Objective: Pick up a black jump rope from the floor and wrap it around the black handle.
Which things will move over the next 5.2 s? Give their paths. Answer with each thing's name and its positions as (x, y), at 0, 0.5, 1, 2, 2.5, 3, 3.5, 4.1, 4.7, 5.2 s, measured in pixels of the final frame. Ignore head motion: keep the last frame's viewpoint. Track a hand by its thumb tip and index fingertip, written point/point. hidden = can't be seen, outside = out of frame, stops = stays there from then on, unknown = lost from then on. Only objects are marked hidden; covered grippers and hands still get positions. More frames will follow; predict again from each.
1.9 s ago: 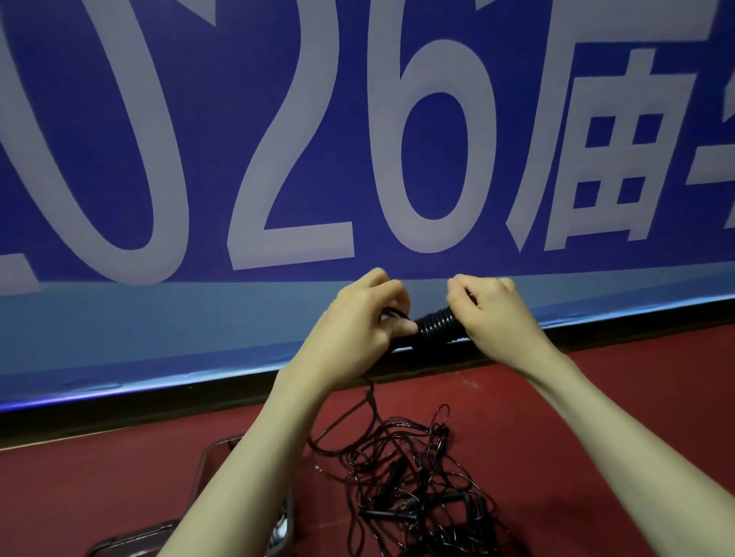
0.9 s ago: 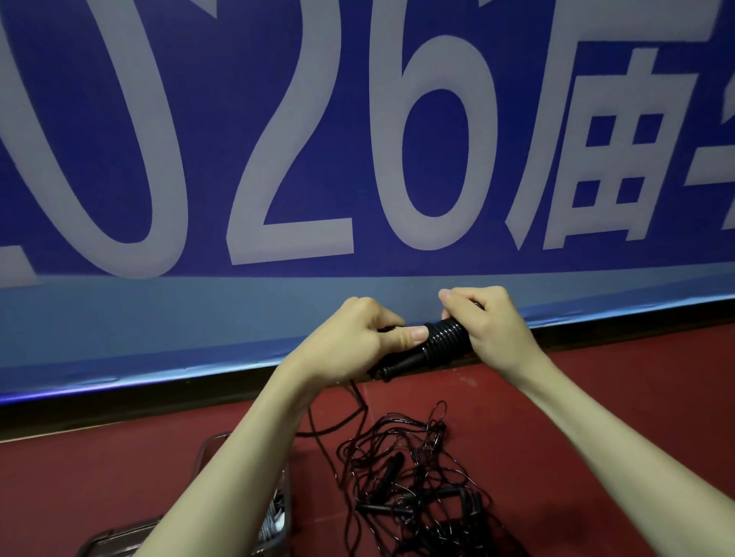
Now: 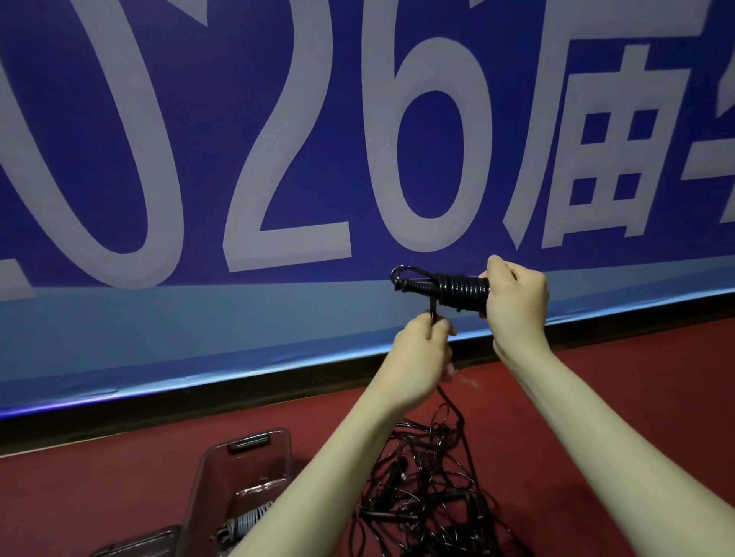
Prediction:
coiled black jump rope: (457, 292) (460, 310) (457, 352) (456, 300) (422, 328) (408, 331) (439, 286) (481, 299) (466, 297) (489, 324)
left hand: (443, 319)/(454, 337) (436, 342)/(425, 357) (439, 356)/(410, 364) (421, 289)/(434, 312) (380, 302)/(380, 335) (376, 309)/(370, 348) (387, 290)/(401, 306) (357, 324)/(332, 335) (309, 357)/(309, 350) (296, 371)/(306, 360)
right hand: (492, 260)/(489, 297) (486, 262)/(498, 298) (448, 307)/(486, 326) (501, 261)/(489, 301) (419, 352)/(407, 274) (412, 360)/(390, 310) (426, 308)/(425, 258) (470, 312)/(474, 278) (459, 313)/(462, 277) (482, 338)/(485, 311)

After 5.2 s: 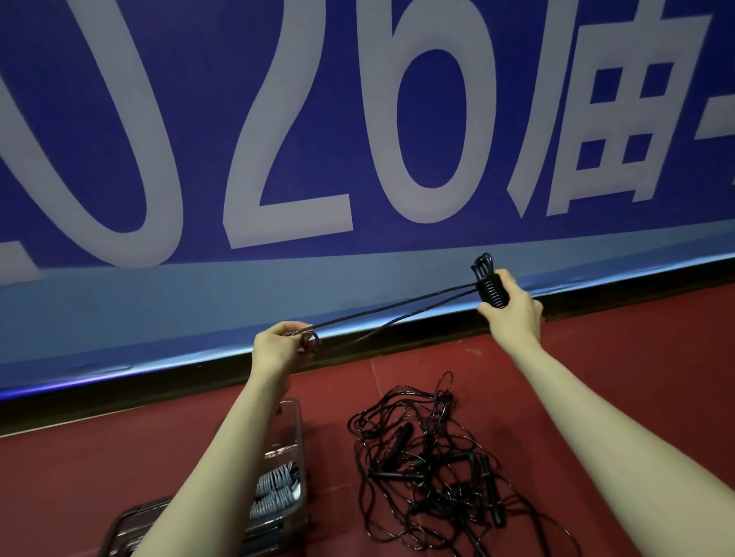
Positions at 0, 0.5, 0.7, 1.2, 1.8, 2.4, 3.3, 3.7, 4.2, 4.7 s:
coiled black jump rope: (491, 291) (498, 315) (502, 315) (475, 338) (435, 306) (444, 301) (424, 355) (422, 362) (411, 324) (415, 295)
left hand: (302, 341)/(311, 331) (317, 355)/(317, 353) (291, 320)/(289, 323) (335, 363)/(343, 360) (376, 331)/(396, 325) (403, 304)/(401, 319) (407, 369)/(383, 340) (405, 353)/(373, 351) (393, 298)/(384, 312) (380, 294)/(380, 311)
right hand: (485, 305)/(488, 278) (490, 332)/(497, 301) (494, 333)/(504, 302) (468, 355)/(459, 318) (433, 311)/(411, 301) (438, 304)/(424, 284) (445, 378)/(434, 344) (436, 385)/(423, 350) (417, 352)/(410, 324) (413, 319)/(412, 297)

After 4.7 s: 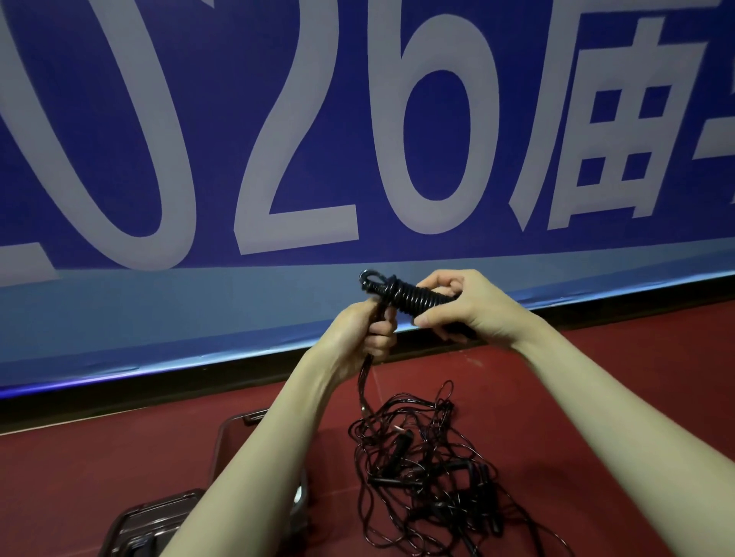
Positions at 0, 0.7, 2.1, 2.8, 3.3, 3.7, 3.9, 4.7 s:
coiled black jump rope: (418, 302) (431, 314) (439, 289) (426, 322) (417, 347) (414, 299) (413, 283) (411, 305)
left hand: (385, 300)/(384, 316) (399, 323)/(386, 326) (389, 309)/(395, 318) (398, 311)/(386, 317) (370, 310)/(377, 314) (368, 279)/(381, 284) (363, 267)/(374, 254) (372, 287)/(374, 292)
right hand: (416, 324)/(416, 303) (430, 337)/(436, 315) (438, 312)/(432, 283) (434, 343)/(404, 301) (425, 371)/(388, 334) (410, 323)/(393, 279) (407, 303)/(399, 265) (413, 321)/(389, 264)

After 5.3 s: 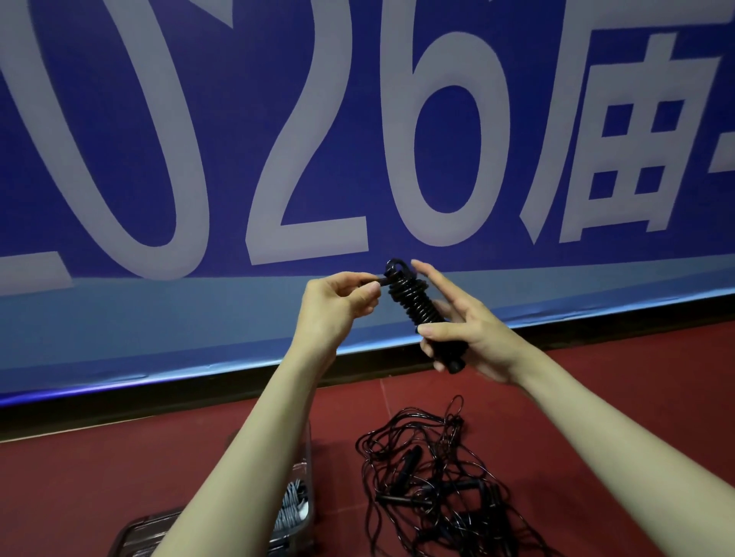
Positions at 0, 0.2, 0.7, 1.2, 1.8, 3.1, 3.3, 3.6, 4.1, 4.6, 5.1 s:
coiled black jump rope: (423, 312) (421, 316) (452, 302) (450, 297) (456, 303) (436, 330) (438, 335) (445, 351) (440, 349) (443, 337) (440, 329)
left hand: (375, 285)/(380, 281) (368, 286)/(374, 285) (365, 257)/(374, 265) (366, 246)/(367, 261) (387, 270)/(385, 267) (382, 310)/(388, 303) (384, 321)/(377, 303) (392, 345)/(385, 337) (384, 342)/(384, 333) (397, 322)/(386, 311) (396, 314)/(399, 318)
right hand: (417, 334)/(408, 264) (417, 326)/(400, 272) (440, 285)/(404, 292) (443, 277)/(397, 281) (448, 281)/(402, 287) (445, 345)/(403, 308) (453, 357)/(404, 312) (459, 381)/(405, 328) (451, 375)/(408, 328) (447, 369)/(414, 333) (440, 359)/(413, 318)

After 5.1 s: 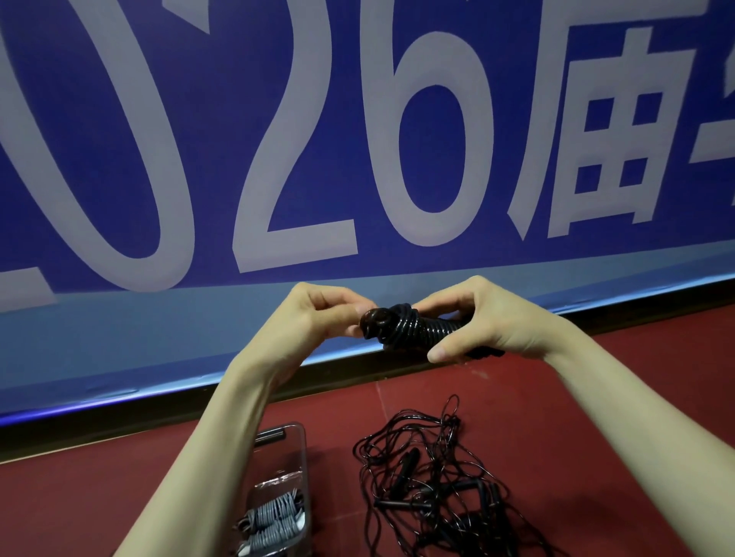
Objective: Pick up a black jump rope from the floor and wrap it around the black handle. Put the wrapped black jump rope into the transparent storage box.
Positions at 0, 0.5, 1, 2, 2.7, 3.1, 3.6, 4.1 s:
coiled black jump rope: (425, 332) (427, 324) (422, 325) (399, 371) (280, 448) (269, 460) (279, 482) (283, 487)
left hand: (380, 319)/(383, 322) (377, 302)/(376, 282) (373, 285)/(386, 300) (357, 376)/(364, 346) (269, 468)/(270, 432) (256, 480)/(252, 452) (251, 498)/(265, 473) (257, 501)/(281, 482)
right hand: (426, 363)/(398, 322) (430, 343)/(393, 295) (421, 342)/(392, 301) (416, 391)/(386, 332) (299, 465)/(295, 435) (303, 480)/(309, 449) stops

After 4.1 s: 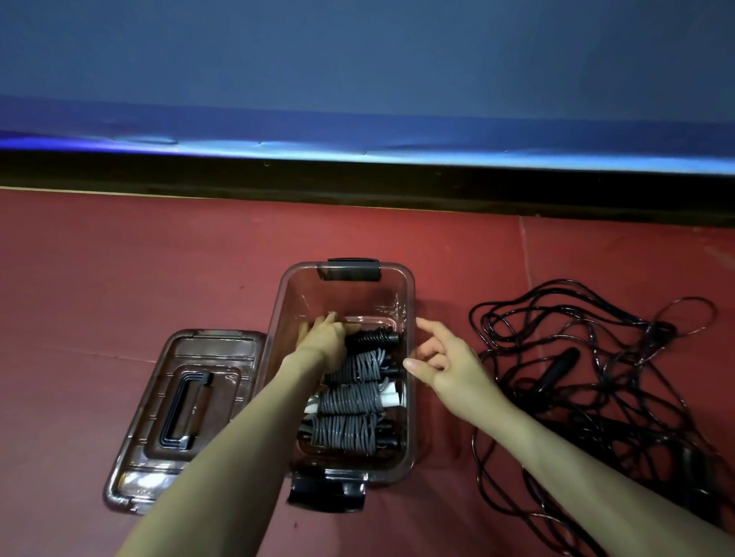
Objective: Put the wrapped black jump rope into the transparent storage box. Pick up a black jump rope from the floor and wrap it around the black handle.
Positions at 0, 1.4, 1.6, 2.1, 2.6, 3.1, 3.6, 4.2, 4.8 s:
loose black jump rope: (591, 408) (591, 408) (591, 408) (581, 469) (645, 421) outside hidden outside outside
left hand: (331, 342)/(363, 323) (550, 459)/(558, 443) (519, 444)/(530, 408) (505, 442)/(496, 422) (565, 396)/(544, 409) (717, 341)/(733, 324) unknown
right hand: (404, 359)/(409, 316) (662, 517)/(659, 510) (610, 530)/(621, 507) (646, 516)/(656, 530) outside unknown

